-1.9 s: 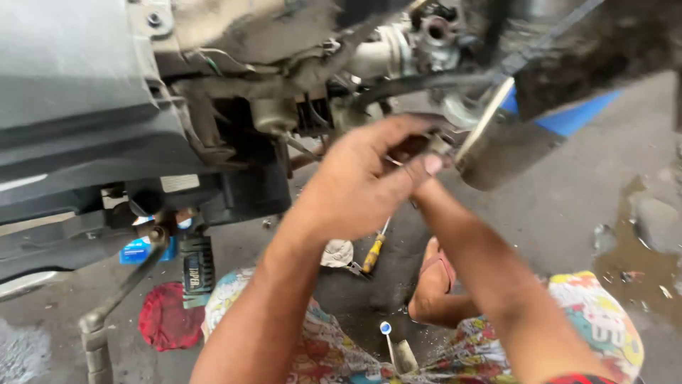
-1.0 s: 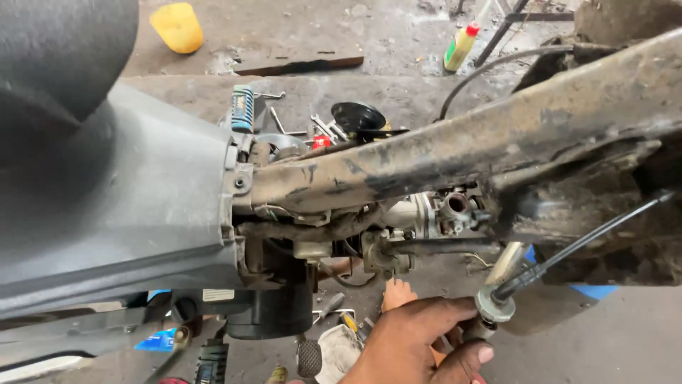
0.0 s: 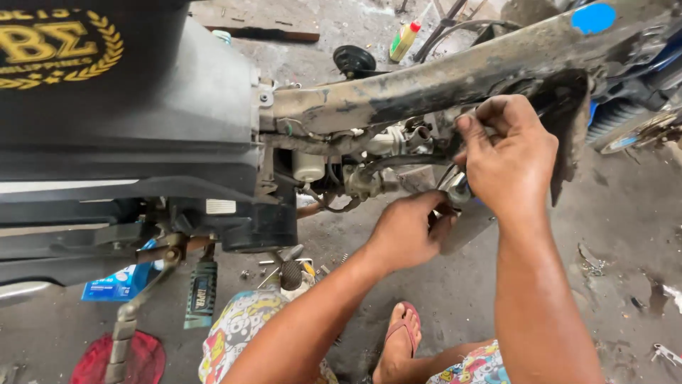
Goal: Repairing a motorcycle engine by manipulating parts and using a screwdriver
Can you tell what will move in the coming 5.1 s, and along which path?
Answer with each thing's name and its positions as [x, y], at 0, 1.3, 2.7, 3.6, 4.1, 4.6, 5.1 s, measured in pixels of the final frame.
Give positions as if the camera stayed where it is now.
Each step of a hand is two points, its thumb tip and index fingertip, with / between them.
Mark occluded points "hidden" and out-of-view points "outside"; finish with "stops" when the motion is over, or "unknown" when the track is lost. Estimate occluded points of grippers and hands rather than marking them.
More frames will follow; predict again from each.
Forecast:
black throttle cable with metal cap and spring: [458, 189] [441, 177] [431, 172] hidden hidden hidden [466, 194]
metal carburetor slide with needle: hidden hidden hidden hidden hidden [487, 240] [458, 237]
left hand: [448, 221]/[449, 211] [401, 189]/[397, 176] [393, 199]/[384, 192] [399, 200]/[394, 191] [420, 206]/[428, 187] [428, 185]/[444, 182] [444, 229]/[444, 211]
right hand: [463, 119]/[474, 123] [437, 134]/[432, 127] [432, 136]/[427, 133] [439, 148]/[434, 137] [543, 227]/[557, 213] [478, 251]/[481, 228] [463, 248]/[466, 226]

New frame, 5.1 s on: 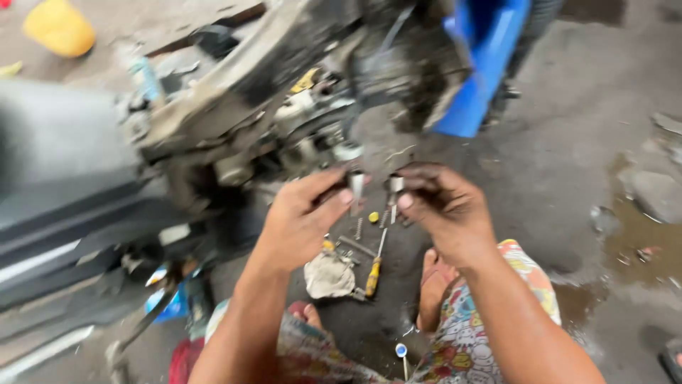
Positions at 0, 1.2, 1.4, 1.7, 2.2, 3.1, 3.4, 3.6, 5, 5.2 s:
metal carburetor slide with needle: [396, 189] [384, 186] [383, 186] [384, 184] [384, 185] [383, 186] [383, 186] [383, 186] [380, 202] [378, 203]
left hand: [359, 192]/[361, 170] [358, 188]/[355, 164] [358, 191]/[356, 166] [357, 189]/[355, 165] [360, 191]/[359, 167] [360, 190]/[358, 167] [361, 190]/[358, 167] [361, 190]/[358, 167] [380, 210]/[370, 186] [381, 210]/[374, 186]
right hand: [402, 201]/[405, 173] [391, 187]/[396, 169] [390, 187]/[394, 169] [391, 186]/[394, 167] [391, 184]/[394, 167] [392, 185]/[394, 168] [392, 184]/[394, 168] [391, 185]/[394, 168] [388, 211]/[394, 179] [386, 211]/[391, 178]

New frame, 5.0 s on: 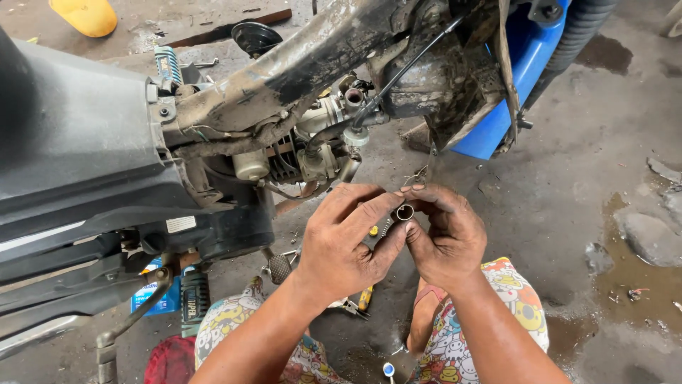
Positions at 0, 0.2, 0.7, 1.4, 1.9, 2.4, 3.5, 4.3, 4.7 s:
black throttle cable with metal cap and spring: [357, 134] [357, 134] [357, 134] [357, 134] [357, 134] [366, 155] [400, 139] [396, 143] [396, 148]
metal carburetor slide with needle: hidden hidden hidden hidden hidden [273, 186] [320, 182] [329, 181] hidden
metal carburetor slide with needle: [404, 213] [402, 214] [389, 196] [392, 198] [317, 159] [318, 164] [352, 155] [355, 153] [348, 153]
left hand: [407, 221]/[401, 196] [408, 221]/[403, 197] [386, 199]/[383, 185] [395, 206]/[390, 181] [318, 173]/[313, 147] [319, 175]/[315, 153] [352, 160]/[352, 133] [360, 162]/[362, 138] [349, 158]/[351, 133]
right hand: [408, 223]/[417, 192] [408, 223]/[414, 191] [410, 203]/[406, 199] [411, 203]/[410, 203] [395, 196]/[388, 183] [353, 157]/[344, 134] [355, 162]/[333, 123] [363, 163]/[339, 132] [357, 166]/[352, 143]

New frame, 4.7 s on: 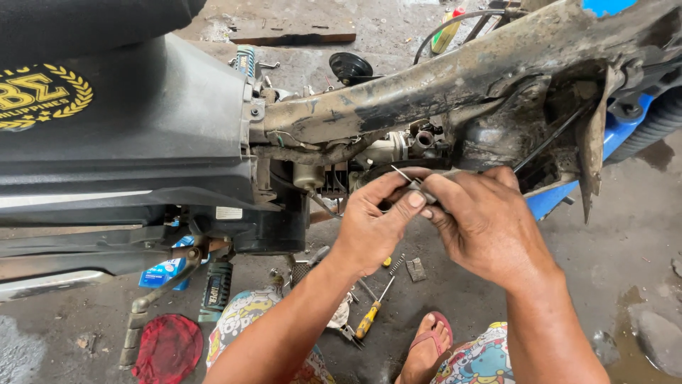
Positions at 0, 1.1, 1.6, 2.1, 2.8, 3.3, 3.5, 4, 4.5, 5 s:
black throttle cable with metal cap and spring: [469, 198] [498, 231] [476, 217] [474, 223] [468, 217] [443, 206] [441, 208] [447, 213] [456, 208] [453, 206]
metal carburetor slide with needle: [423, 192] hidden hidden hidden [437, 205] [419, 199] [419, 199] [419, 199] [388, 190] [397, 182]
left hand: [424, 197]/[429, 174] [409, 256]/[413, 249] [351, 303]/[347, 300] [424, 247]/[424, 244] [442, 210]/[441, 194] [430, 199]/[431, 194] [427, 194]/[429, 194] [423, 188]/[424, 196] [395, 204]/[408, 179] [406, 200]/[417, 180]
right hand: [428, 206]/[429, 184] [518, 244]/[521, 226] [476, 228]/[472, 204] [483, 238]/[479, 216] [457, 225]/[461, 204] [425, 225]/[439, 198] [424, 220]/[439, 196] [427, 207]/[431, 201] [445, 208]/[446, 203] [444, 211]/[441, 205]

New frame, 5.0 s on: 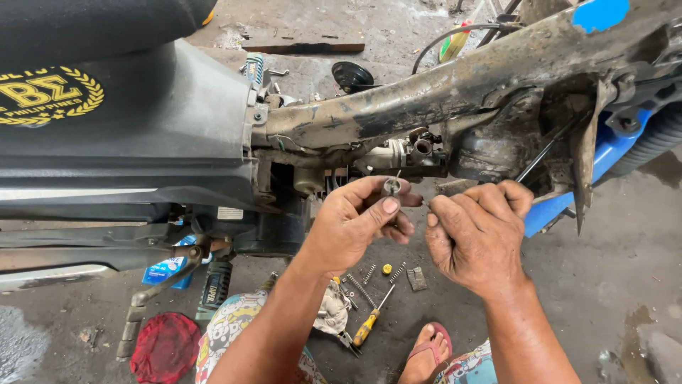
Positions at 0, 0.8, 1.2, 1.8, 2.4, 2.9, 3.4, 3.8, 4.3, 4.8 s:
black throttle cable with metal cap and spring: [445, 213] [444, 216] [437, 216] [436, 219] [447, 233] [440, 191] [442, 198] [448, 201] [455, 202] [447, 200]
metal carburetor slide with needle: [391, 188] [417, 203] [414, 200] [410, 211] [434, 229] [412, 183] [420, 173] [425, 177] [427, 183] [423, 183]
left hand: [399, 205]/[410, 187] [418, 218]/[420, 192] [415, 208]/[418, 190] [409, 200]/[411, 189] [425, 220]/[430, 213] [416, 192]/[409, 163] [411, 170]/[421, 158] [417, 176]/[424, 162] [420, 181]/[425, 168] [414, 181]/[419, 180]
right hand: [435, 217]/[432, 211] [435, 212]/[427, 209] [428, 212]/[425, 214] [418, 216]/[422, 213] [446, 229]/[448, 224] [463, 191]/[453, 179] [461, 207]/[458, 198] [463, 211]/[466, 206] [449, 219]/[467, 201] [440, 217]/[452, 188]

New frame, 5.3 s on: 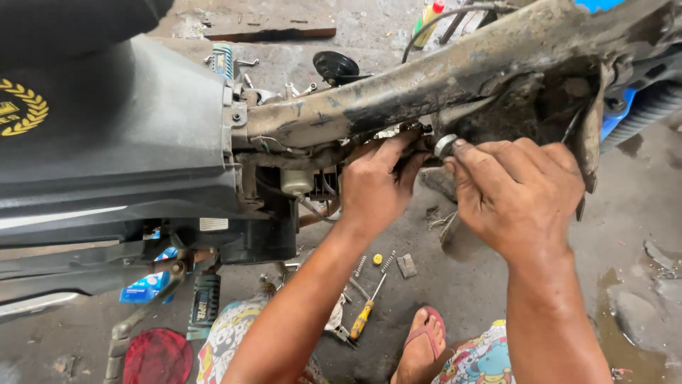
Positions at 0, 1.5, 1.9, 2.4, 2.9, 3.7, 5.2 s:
black throttle cable with metal cap and spring: [447, 146] [431, 132] [425, 136] [420, 133] [422, 132] hidden [421, 136]
left hand: [423, 152]/[418, 132] [422, 147]/[419, 141] [420, 147]/[412, 147] [420, 151]/[408, 152] [420, 154]/[412, 151] [412, 152]/[400, 151] [425, 152]/[421, 125]
right hand: [455, 149]/[456, 153] [444, 131]/[435, 136] [447, 139]/[430, 131] [442, 129]/[434, 135] [439, 123]/[438, 128] [452, 135]/[452, 133] [463, 136]/[451, 122]

